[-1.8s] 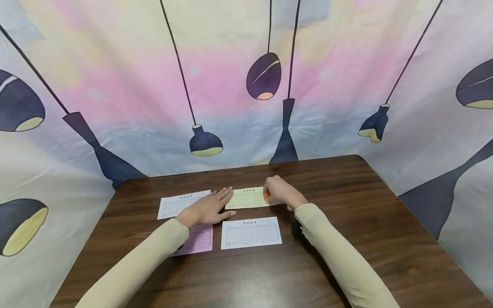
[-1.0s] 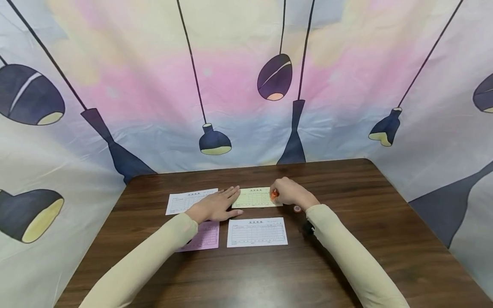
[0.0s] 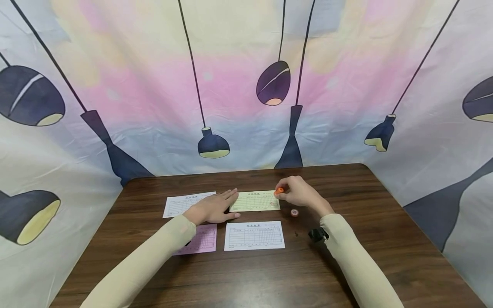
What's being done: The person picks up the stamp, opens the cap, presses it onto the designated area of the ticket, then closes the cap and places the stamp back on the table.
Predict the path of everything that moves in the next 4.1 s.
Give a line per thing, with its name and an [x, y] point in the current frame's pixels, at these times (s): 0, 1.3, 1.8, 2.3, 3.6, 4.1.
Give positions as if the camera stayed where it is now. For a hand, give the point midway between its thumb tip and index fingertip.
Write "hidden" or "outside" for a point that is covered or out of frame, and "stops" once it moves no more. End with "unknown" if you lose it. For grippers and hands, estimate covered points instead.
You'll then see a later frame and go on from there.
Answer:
small orange stamp: [279, 192] [271, 194] [257, 202] [239, 212] [209, 232] [207, 234]
left hand: [233, 204] [197, 226] [176, 234] [166, 240] [164, 247] unknown
right hand: [270, 195] [259, 196] [246, 204] [229, 215] [201, 239] [201, 240]

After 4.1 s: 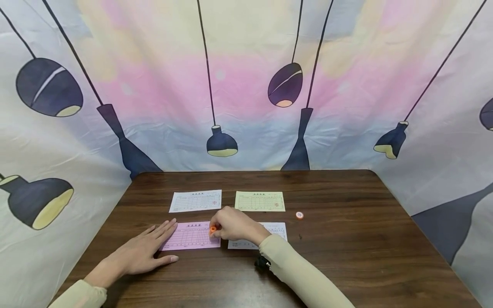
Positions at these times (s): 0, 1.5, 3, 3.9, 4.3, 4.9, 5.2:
small orange stamp: [213, 231] [210, 233] [211, 235] [211, 235] [211, 234] [214, 226] [224, 225]
right hand: [206, 236] [207, 238] [208, 238] [207, 239] [205, 240] [206, 233] [216, 231]

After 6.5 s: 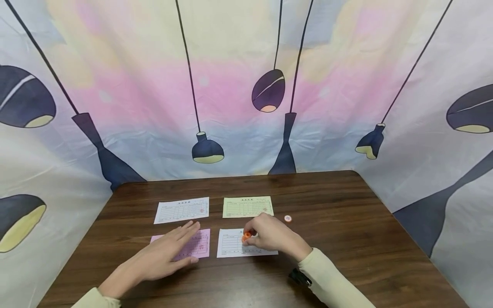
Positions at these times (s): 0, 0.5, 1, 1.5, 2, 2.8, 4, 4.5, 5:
small orange stamp: [246, 238] [257, 242] [270, 247] [274, 242] [274, 235] [269, 241] stops
left hand: [192, 242] [207, 246] [221, 246] [225, 248] unknown
right hand: [238, 245] [249, 248] [263, 254] [268, 249] [265, 241] stops

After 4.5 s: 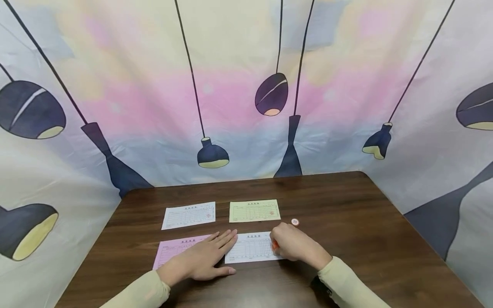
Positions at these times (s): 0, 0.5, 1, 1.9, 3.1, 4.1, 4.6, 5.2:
small orange stamp: [275, 245] [275, 244] [275, 244] [276, 246] [318, 211] [340, 202] stops
right hand: [272, 250] [272, 249] [272, 250] [271, 251] [309, 216] [332, 205] stops

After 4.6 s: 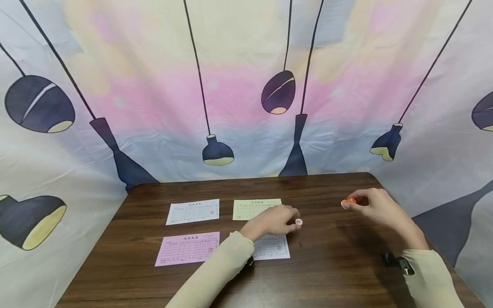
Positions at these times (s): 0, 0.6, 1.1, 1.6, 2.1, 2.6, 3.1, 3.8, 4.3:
small orange stamp: [348, 203] [348, 204] [345, 203] [341, 204] [329, 208] [316, 218] [297, 224] [281, 228] [274, 230]
round orange stamp cap: [299, 222] [301, 224] [299, 224] [298, 223] [291, 221] [284, 221] [273, 226] [264, 228] [264, 228]
left hand: [294, 224] [297, 230] [295, 229] [289, 228] [287, 224] [281, 224] [270, 228] [261, 231] [260, 231]
right hand: [339, 205] [339, 208] [336, 207] [332, 208] [320, 212] [309, 222] [290, 228] [274, 232] [269, 235]

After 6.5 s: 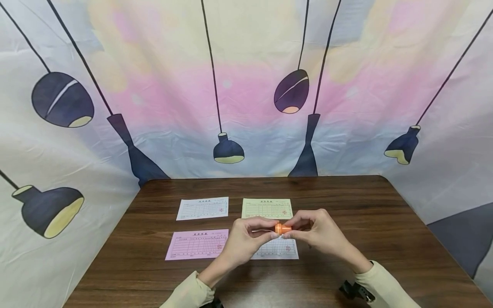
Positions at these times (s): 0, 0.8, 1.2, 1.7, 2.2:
small orange stamp: [284, 229] [285, 223] [284, 221] [286, 222] [299, 219]
round orange stamp cap: [277, 228] [277, 224] [278, 224] [281, 225] [296, 223]
left hand: [273, 231] [273, 226] [273, 227] [268, 228] [245, 221]
right hand: [278, 234] [280, 226] [279, 222] [279, 222] [293, 220]

